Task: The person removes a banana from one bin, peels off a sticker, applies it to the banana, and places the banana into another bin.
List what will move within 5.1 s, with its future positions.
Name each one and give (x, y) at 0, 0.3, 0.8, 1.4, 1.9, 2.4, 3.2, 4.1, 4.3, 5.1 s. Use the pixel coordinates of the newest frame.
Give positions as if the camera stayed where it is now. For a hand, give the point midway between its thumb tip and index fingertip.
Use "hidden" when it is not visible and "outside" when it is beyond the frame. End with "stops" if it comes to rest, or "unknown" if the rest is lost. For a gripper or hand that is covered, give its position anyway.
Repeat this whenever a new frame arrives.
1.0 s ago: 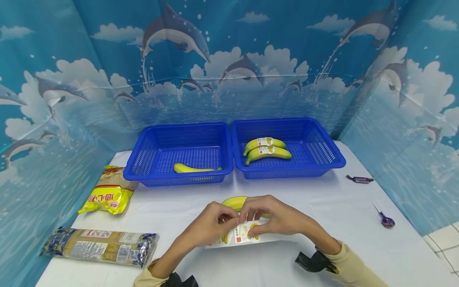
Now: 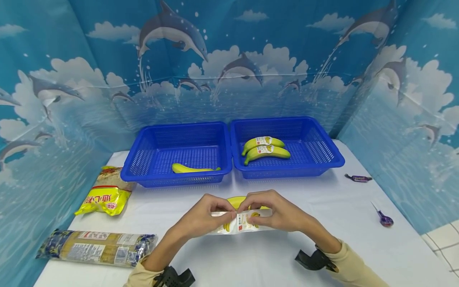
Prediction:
banana label sticker: (248, 222) (248, 221) (249, 223) (249, 222) (251, 220) (253, 219) (256, 218) (247, 211) (247, 211) (246, 203)
clear sticker backing strip: (253, 223) (253, 223) (253, 224) (254, 223) (253, 223) (252, 224) (251, 235) stops
left hand: (244, 217) (244, 216) (244, 218) (243, 216) (243, 219) (242, 224) (238, 236) (240, 203) (242, 204) (241, 198)
right hand: (249, 218) (250, 218) (252, 216) (255, 215) (256, 212) (257, 211) (260, 211) (252, 204) (252, 204) (257, 196)

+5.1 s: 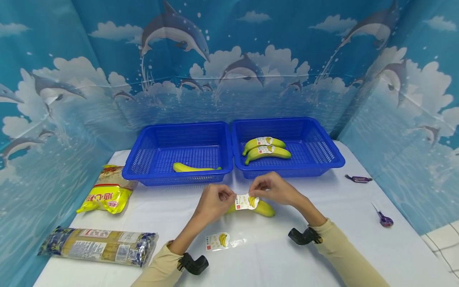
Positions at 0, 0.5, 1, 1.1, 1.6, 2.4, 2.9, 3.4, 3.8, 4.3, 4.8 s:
yellow banana: (245, 205) (245, 205) (245, 205) (245, 205) (245, 205) (244, 201) (245, 201) (245, 201) (247, 197) (252, 197) (258, 193)
banana label sticker: (247, 203) (245, 202) (245, 203) (245, 203) (245, 202) (245, 202) (245, 202) (246, 202) (248, 198) (252, 197) (258, 192)
left hand: (241, 198) (240, 198) (240, 199) (240, 199) (241, 199) (246, 202) (244, 203) (229, 213) (231, 209) (234, 208) (239, 204)
right hand: (258, 196) (256, 195) (257, 197) (257, 197) (257, 197) (253, 202) (254, 204) (254, 204) (256, 198) (263, 188) (268, 185)

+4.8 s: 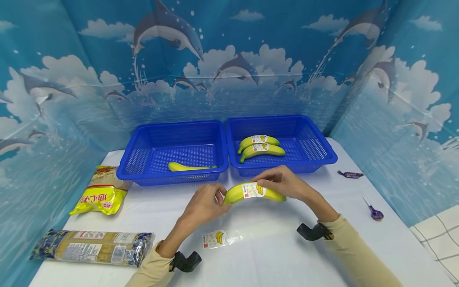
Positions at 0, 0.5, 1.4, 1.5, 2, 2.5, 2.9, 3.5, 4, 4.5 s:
yellow banana: (253, 191) (265, 178) (270, 155) (271, 153) (269, 144) (269, 145) (268, 149) (266, 155) stops
banana label sticker: (253, 190) (265, 177) (272, 153) (272, 152) (270, 142) (270, 142) (269, 146) (267, 154) stops
left hand: (235, 202) (238, 180) (241, 173) stops
right hand: (263, 183) (274, 169) (279, 146) (280, 145) (278, 137) (279, 138) (280, 143) (278, 150) stops

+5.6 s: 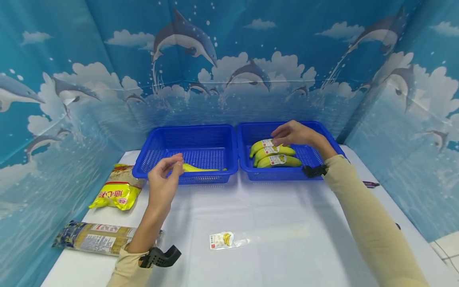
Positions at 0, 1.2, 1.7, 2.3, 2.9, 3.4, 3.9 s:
yellow banana: (199, 169) (199, 169) (199, 169) (197, 168) (189, 155) stops
left hand: (188, 159) (139, 167) (142, 169) stops
right hand: (279, 139) (240, 152) (221, 152) (202, 165) (208, 146) stops

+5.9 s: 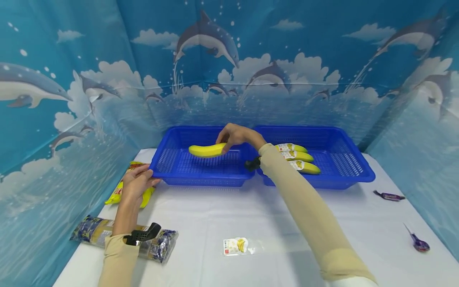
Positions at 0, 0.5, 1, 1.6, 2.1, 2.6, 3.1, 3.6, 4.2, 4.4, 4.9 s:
yellow banana: (209, 151) (217, 150) (229, 154) (250, 175) (262, 190) (262, 207) (262, 213) stops
left hand: (158, 168) (159, 168) (159, 168) (159, 168) (158, 169) (158, 169) (157, 169) (161, 171) (206, 191) (229, 211) (245, 252)
right hand: (226, 149) (235, 148) (250, 152) (275, 174) (288, 190) (289, 205) (287, 212) (287, 214) stops

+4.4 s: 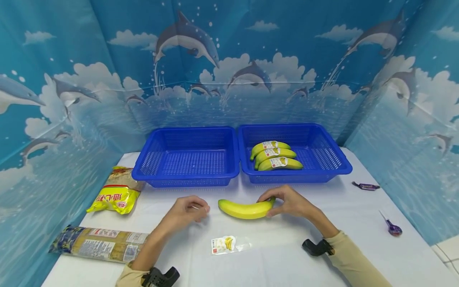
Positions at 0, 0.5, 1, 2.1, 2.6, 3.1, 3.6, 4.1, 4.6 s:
clear sticker backing strip: (261, 241) (261, 241) (260, 242) (261, 245) (267, 235) (266, 226) stops
left hand: (215, 209) (232, 248) (229, 247) (243, 249) (255, 236) (246, 219) (241, 218) stops
right hand: (269, 209) (269, 210) (268, 211) (267, 207) (255, 229) (254, 221) stops

